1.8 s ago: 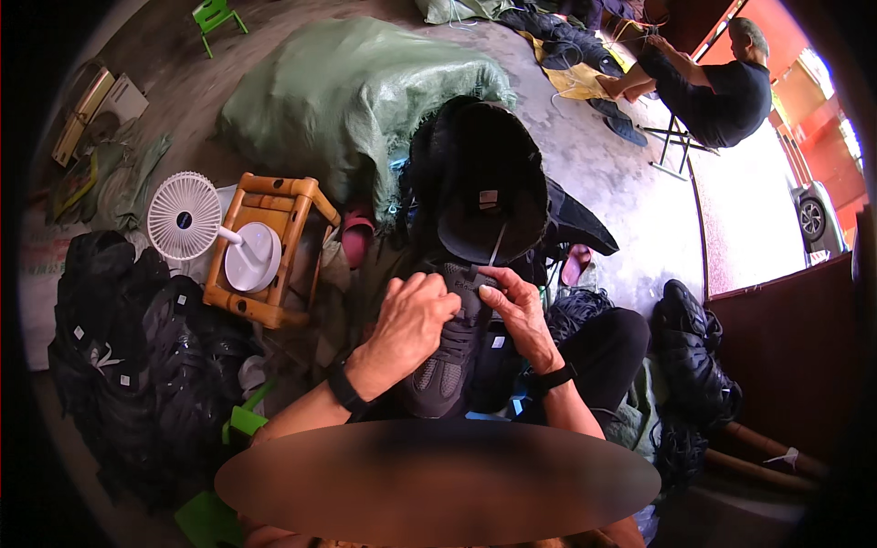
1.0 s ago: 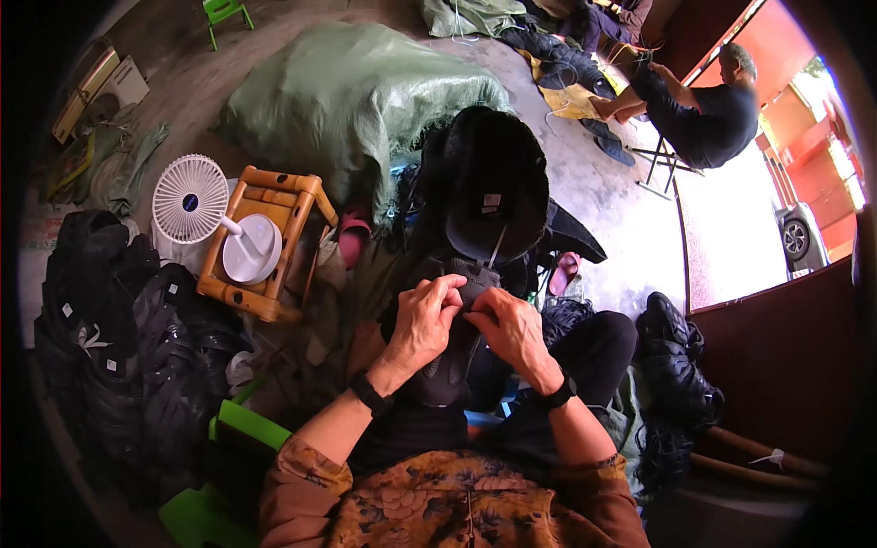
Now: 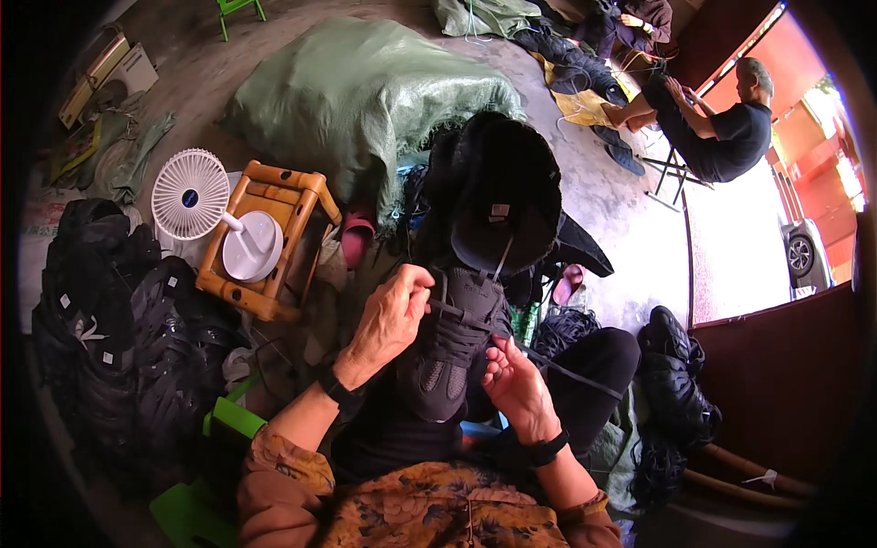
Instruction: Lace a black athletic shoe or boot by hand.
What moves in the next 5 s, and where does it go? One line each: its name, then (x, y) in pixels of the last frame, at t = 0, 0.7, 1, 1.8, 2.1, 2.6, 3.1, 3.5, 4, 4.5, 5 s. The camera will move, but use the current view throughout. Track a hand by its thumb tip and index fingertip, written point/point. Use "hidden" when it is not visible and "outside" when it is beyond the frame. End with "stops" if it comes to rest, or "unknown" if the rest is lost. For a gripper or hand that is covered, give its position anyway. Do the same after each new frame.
black flat shoelace: (480, 329) (465, 329) (462, 327) (471, 323) (473, 324) (456, 315) (445, 315) (481, 326) (486, 333) (476, 332) (463, 335)
left hand: (430, 303)/(428, 289) (434, 334)/(435, 314) (433, 325)/(436, 313) (420, 291)/(424, 291) (310, 245)/(316, 242) (180, 204)/(193, 182) (76, 250)/(79, 224) (413, 289)/(416, 285) (413, 316)/(414, 305) (430, 309)/(428, 308) (427, 315)/(430, 315)
right hand: (509, 346)/(494, 344) (488, 355)/(482, 346) (492, 344)/(501, 321) (645, 328)/(638, 323) (724, 354)/(720, 339) (649, 370)/(639, 351) (551, 305)/(542, 300) (689, 401)/(693, 385) (659, 435)/(661, 430) (611, 376)/(603, 368) (499, 337)/(500, 341)

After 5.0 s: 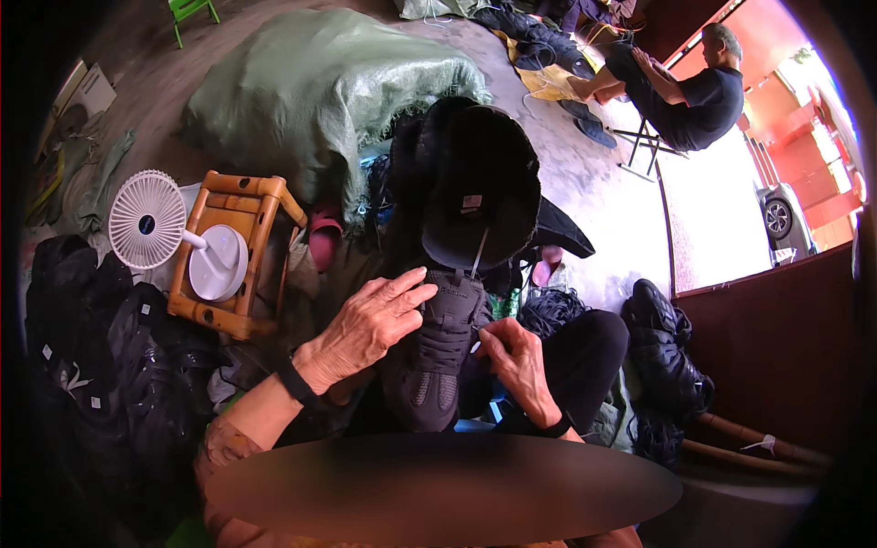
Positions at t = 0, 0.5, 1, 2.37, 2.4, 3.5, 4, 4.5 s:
black flat shoelace: (445, 337) (445, 338) (442, 339) (444, 339) (445, 338) (480, 316) (485, 313) (466, 331)
left hand: (405, 321)/(409, 320) (406, 313)/(414, 314) (407, 313)/(416, 316) (423, 323)/(429, 321) (424, 322)/(430, 320) (479, 345)/(485, 332) (466, 349)/(488, 293) (424, 315)/(421, 314)
right hand: (483, 334)/(484, 337) (493, 328)/(494, 335) (480, 328)/(488, 329) (475, 335)/(479, 323) (473, 336)/(477, 325) (510, 282)/(510, 283) (753, 290)/(745, 285) (575, 314)/(567, 316)

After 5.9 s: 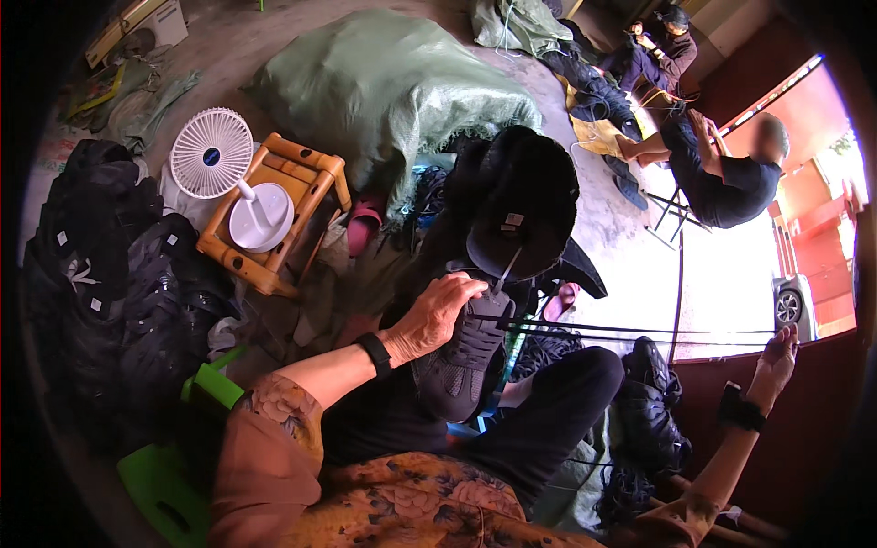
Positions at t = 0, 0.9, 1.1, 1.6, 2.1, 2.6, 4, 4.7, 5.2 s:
black flat shoelace: (502, 323) (586, 293) (477, 316) (458, 317) (460, 327) (458, 328) stops
left hand: (461, 301)/(483, 287) (548, 290)/(550, 294) (362, 187)/(373, 185) (183, 170)/(197, 165) (425, 284)/(431, 286) (427, 321)/(438, 313) (434, 330)/(440, 319) (440, 312)/(441, 307) (441, 313)/(444, 312)

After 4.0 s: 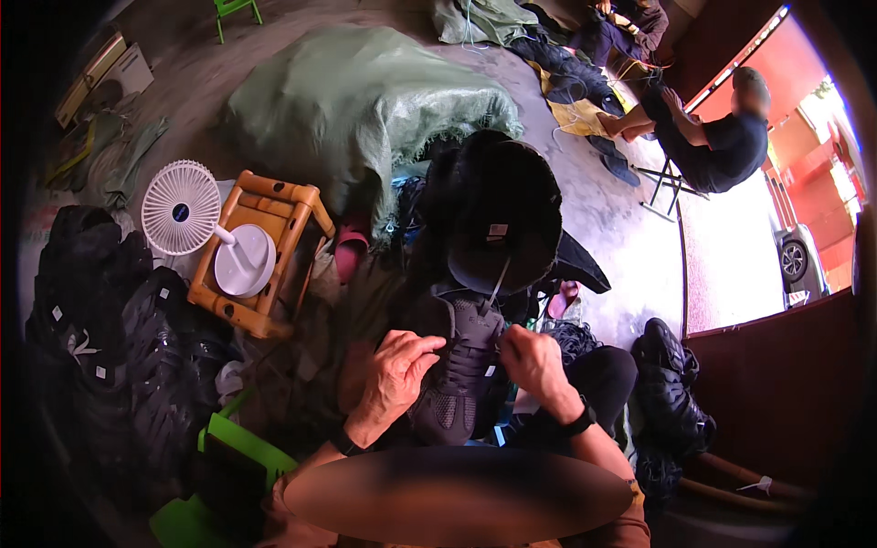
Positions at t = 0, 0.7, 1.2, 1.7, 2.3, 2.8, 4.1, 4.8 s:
black athletic shoe upper: (458, 367) (453, 366) (454, 367) (448, 370) (447, 379) (445, 381) (451, 366) (454, 371)
black flat shoelace: (467, 352) (467, 353) (466, 353) (462, 356) (479, 347) (491, 339) (492, 341) (477, 349)
left hand: (434, 355)/(439, 344) (438, 336)/(438, 332) (439, 338)/(442, 335) (431, 335)/(446, 335) (467, 354)/(468, 348) (485, 349)/(491, 348) (477, 364)/(486, 300) (464, 347)/(475, 326)
right hand: (502, 343)/(509, 346) (501, 348)/(501, 348) (501, 348)/(500, 324) (498, 357)/(492, 346) (483, 342)/(482, 343) (488, 336)/(485, 332) (720, 297)/(713, 300) (543, 337)/(537, 329)

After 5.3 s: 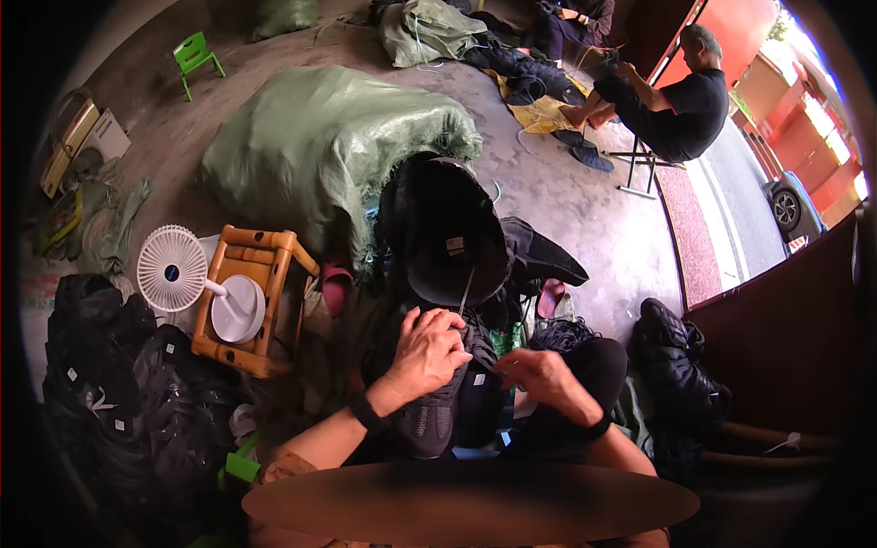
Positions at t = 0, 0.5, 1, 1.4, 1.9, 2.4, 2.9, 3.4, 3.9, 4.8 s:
black flat shoelace: (477, 355) (473, 364) (429, 345) (418, 352) (453, 336) (486, 332) (474, 336) (465, 340) (477, 334) (438, 343)
left hand: (464, 358)/(454, 355) (447, 346)/(448, 310) (408, 357)/(422, 331) (401, 360)/(401, 341) (415, 354)/(417, 336) (407, 351)/(424, 325) (416, 347)/(424, 342) (434, 353)/(418, 348) (430, 305)/(432, 297) (214, 270)/(222, 263)
right hand: (507, 369)/(499, 368) (736, 359)/(742, 339) (439, 341)/(437, 335) (423, 348)/(422, 342) (591, 269)/(588, 269) (673, 261)/(664, 252) (639, 255)/(631, 235) (620, 245)/(607, 233) (740, 218)/(727, 206) (522, 332)/(517, 330)

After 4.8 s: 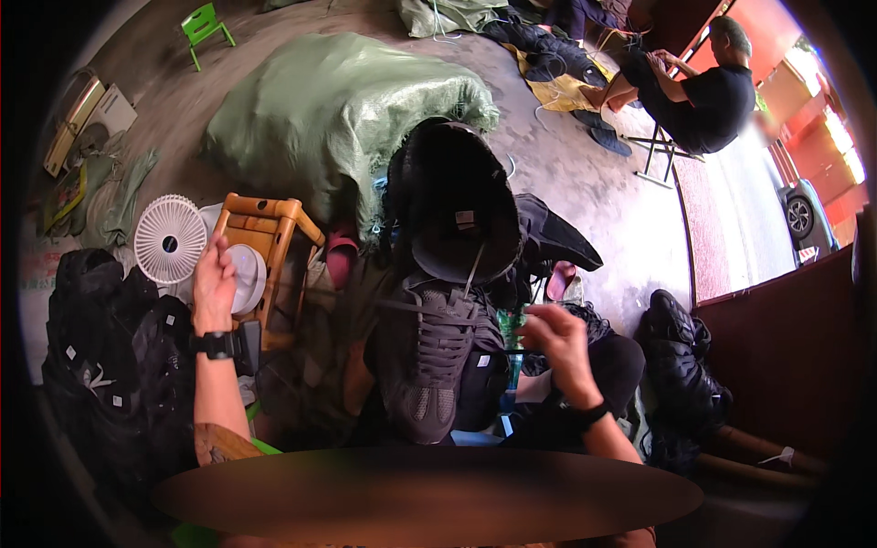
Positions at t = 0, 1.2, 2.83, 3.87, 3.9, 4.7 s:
black flat shoelace: (443, 323) (442, 341) (447, 342) (480, 323) (483, 322) (518, 311)
left hand: (214, 240)/(221, 233) (413, 332)/(415, 325) (408, 331)/(411, 326) (466, 343)/(465, 340) (465, 342)/(466, 339) (477, 359)/(498, 349)
right hand: (531, 317)/(527, 314) (479, 333)/(485, 333) (487, 345)/(483, 319) (479, 328)/(472, 320) (478, 330)/(473, 322) (656, 244)/(637, 251)

